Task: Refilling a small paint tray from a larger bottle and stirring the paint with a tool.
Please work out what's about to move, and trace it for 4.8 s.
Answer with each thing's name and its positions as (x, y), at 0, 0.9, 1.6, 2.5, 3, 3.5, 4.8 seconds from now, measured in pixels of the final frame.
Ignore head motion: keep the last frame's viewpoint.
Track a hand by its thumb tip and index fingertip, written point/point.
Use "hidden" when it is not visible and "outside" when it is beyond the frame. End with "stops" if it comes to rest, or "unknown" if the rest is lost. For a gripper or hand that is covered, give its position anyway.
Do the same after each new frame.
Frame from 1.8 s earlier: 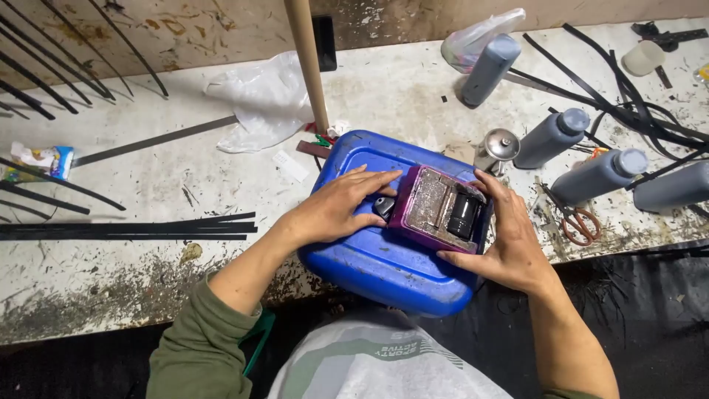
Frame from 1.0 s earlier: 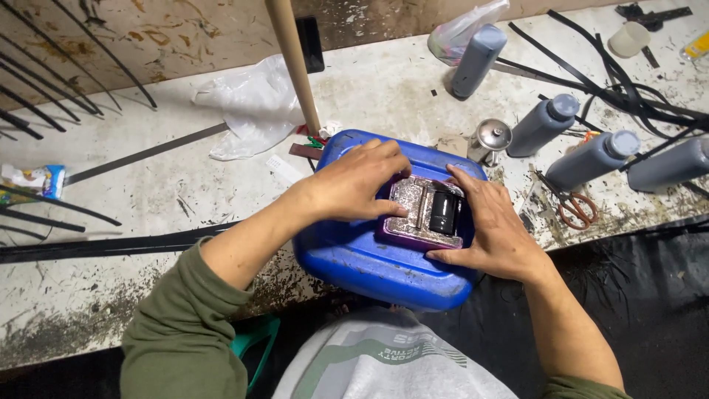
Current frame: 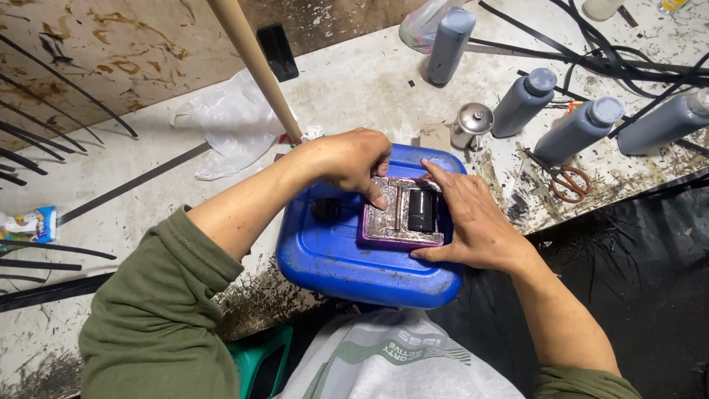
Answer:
rusty U-shaped metal plate: (385, 208) (388, 207) (343, 211) (308, 160) (310, 164) stops
left hand: (383, 211)/(375, 176) (382, 190)/(375, 178) (315, 224)/(307, 226) (308, 181)/(313, 185) (307, 182)/(309, 202) (302, 187)/(311, 190) (307, 195)/(316, 193)
right hand: (419, 259)/(421, 157) (419, 256)/(443, 143) (415, 252)/(440, 142) stops

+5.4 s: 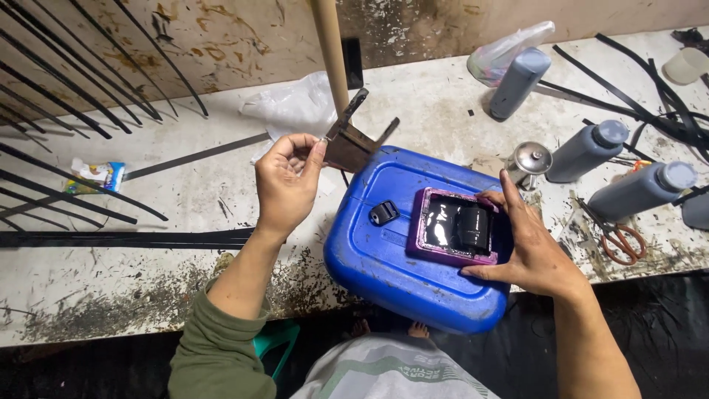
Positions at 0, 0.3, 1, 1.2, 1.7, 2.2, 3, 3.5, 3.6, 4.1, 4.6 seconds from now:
rusty U-shaped metal plate: (350, 146) (366, 165) (425, 208) (433, 224) (430, 231) (417, 215) (420, 213) (422, 214) (421, 214) (434, 227) (437, 228)
thin stirring stick: hidden hidden hidden hidden hidden (571, 218) (493, 218) (495, 223) (492, 231) (482, 194) (479, 201)
left hand: (324, 146)/(320, 143) (335, 162)/(334, 158) (389, 188)/(386, 190) (399, 205)/(395, 206) (394, 215)/(391, 217) (384, 205)/(381, 203) (387, 198)/(385, 201) (390, 200)/(387, 201) (390, 199)/(387, 199) (405, 208)/(401, 209) (409, 209)/(405, 210)
right hand: (468, 275)/(506, 169) (465, 276)/(503, 168) (535, 213)/(550, 187) (529, 222)/(534, 215) (521, 252)/(524, 251) (577, 234)/(577, 229) (507, 241)/(504, 233) (512, 241)/(504, 235) (506, 246)/(500, 241) (507, 225)/(500, 218) (504, 222)/(495, 220)

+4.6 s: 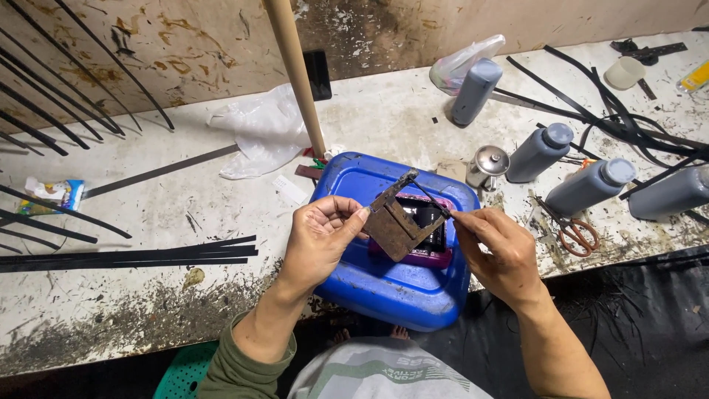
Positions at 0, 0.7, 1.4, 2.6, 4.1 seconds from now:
rusty U-shaped metal plate: (395, 227) (395, 225) (383, 223) (327, 187) (349, 166)
thin stirring stick: (433, 199) (434, 195) (449, 218) (424, 262) (434, 246)
left hand: (368, 210)/(365, 211) (369, 208)/(366, 208) (357, 206)/(355, 207) (298, 178)/(297, 178) (357, 192)/(355, 195)
right hand: (457, 218)/(447, 217) (466, 216)/(454, 212) (470, 234)/(462, 230) (458, 291)/(450, 278) (464, 272)/(462, 263)

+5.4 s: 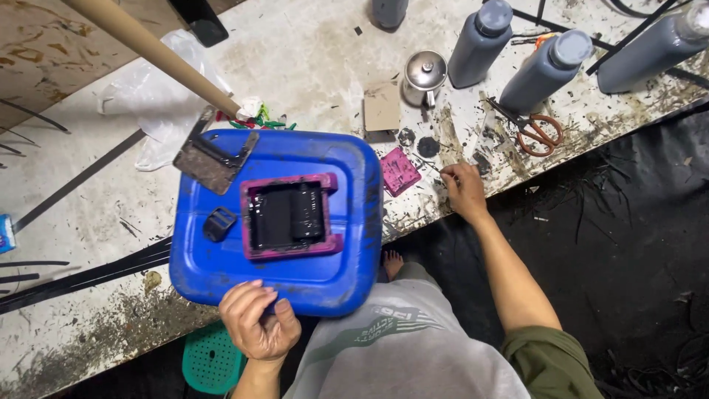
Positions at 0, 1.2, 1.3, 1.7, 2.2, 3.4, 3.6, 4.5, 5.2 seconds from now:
large grey paint bottle: (541, 76) (541, 76) (541, 76) (538, 75) (547, 80) (401, 248) (368, 233) (379, 210) (344, 183)
grey bottle cap: (573, 48) (573, 48) (573, 48) (566, 45) (598, 31) (286, 319) (254, 271) outside (83, 335)
left hand: (282, 302)/(272, 296) (257, 313)/(258, 298) (259, 313)/(252, 301) (254, 319)/(238, 298) (282, 308)/(265, 294) (375, 285)/(324, 213) (348, 259)/(292, 174) (81, 291)/(148, 258) (119, 328)/(177, 247)
right hand: (445, 175)/(442, 175) (514, 102)/(570, 89) (519, 94)/(588, 73) (516, 90)/(574, 60) (527, 92)/(596, 54) (382, 276)/(409, 202) (368, 252)/(381, 209) (371, 231)/(348, 178) (339, 188)/(278, 204)

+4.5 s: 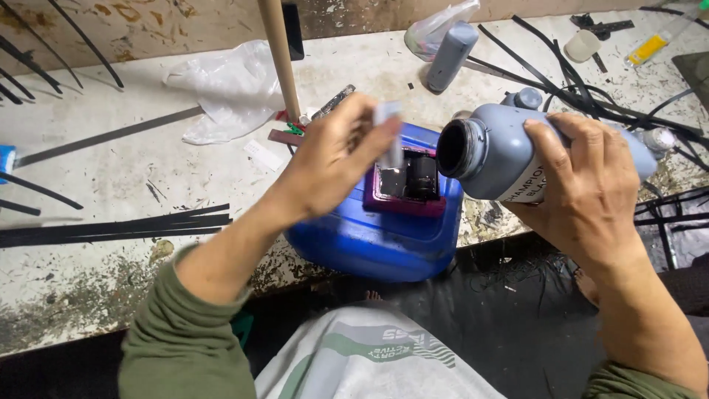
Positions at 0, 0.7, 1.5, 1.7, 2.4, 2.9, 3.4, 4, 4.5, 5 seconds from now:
large grey paint bottle: (537, 155) (539, 122) (525, 115) (518, 114) (515, 111) (517, 108) (515, 104) (518, 104) (517, 104) (509, 98)
grey bottle cap: (388, 133) (306, 195) stops
left hand: (394, 126)/(392, 137) (287, 213)/(312, 176) (293, 214)/(313, 179) (296, 213)/(314, 179) (300, 212)/(314, 178) (300, 211)/(316, 179) (300, 211)/(315, 178) (303, 211)/(315, 178) stops
right hand: (501, 184)/(534, 122) (495, 143)/(468, 135) (503, 136)/(455, 133) (494, 136)/(451, 133) (498, 131)/(449, 133) (497, 129)/(447, 133) (495, 127)/(451, 128) (492, 126)/(452, 127) (494, 125)/(452, 125) (483, 126)/(447, 122)

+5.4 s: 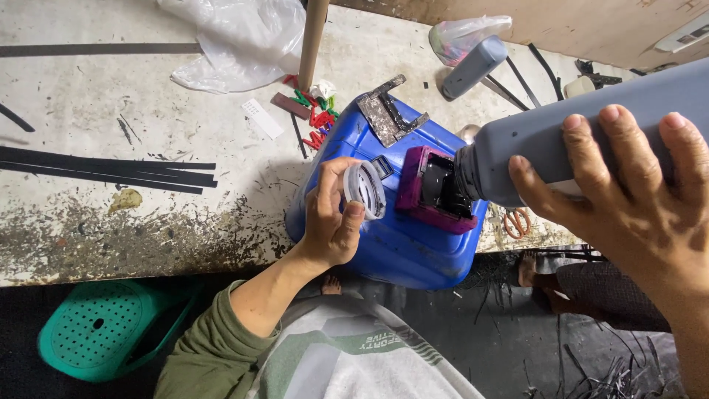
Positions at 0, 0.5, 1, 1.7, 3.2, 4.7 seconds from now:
large grey paint bottle: (590, 137) (590, 135) (592, 139) (596, 133) (605, 126) (618, 119)
right hand: (533, 165)/(522, 148) (535, 162)/(521, 145) (538, 160)/(519, 150) (541, 152)/(525, 140) (538, 157)/(524, 138) (556, 153)/(522, 140)

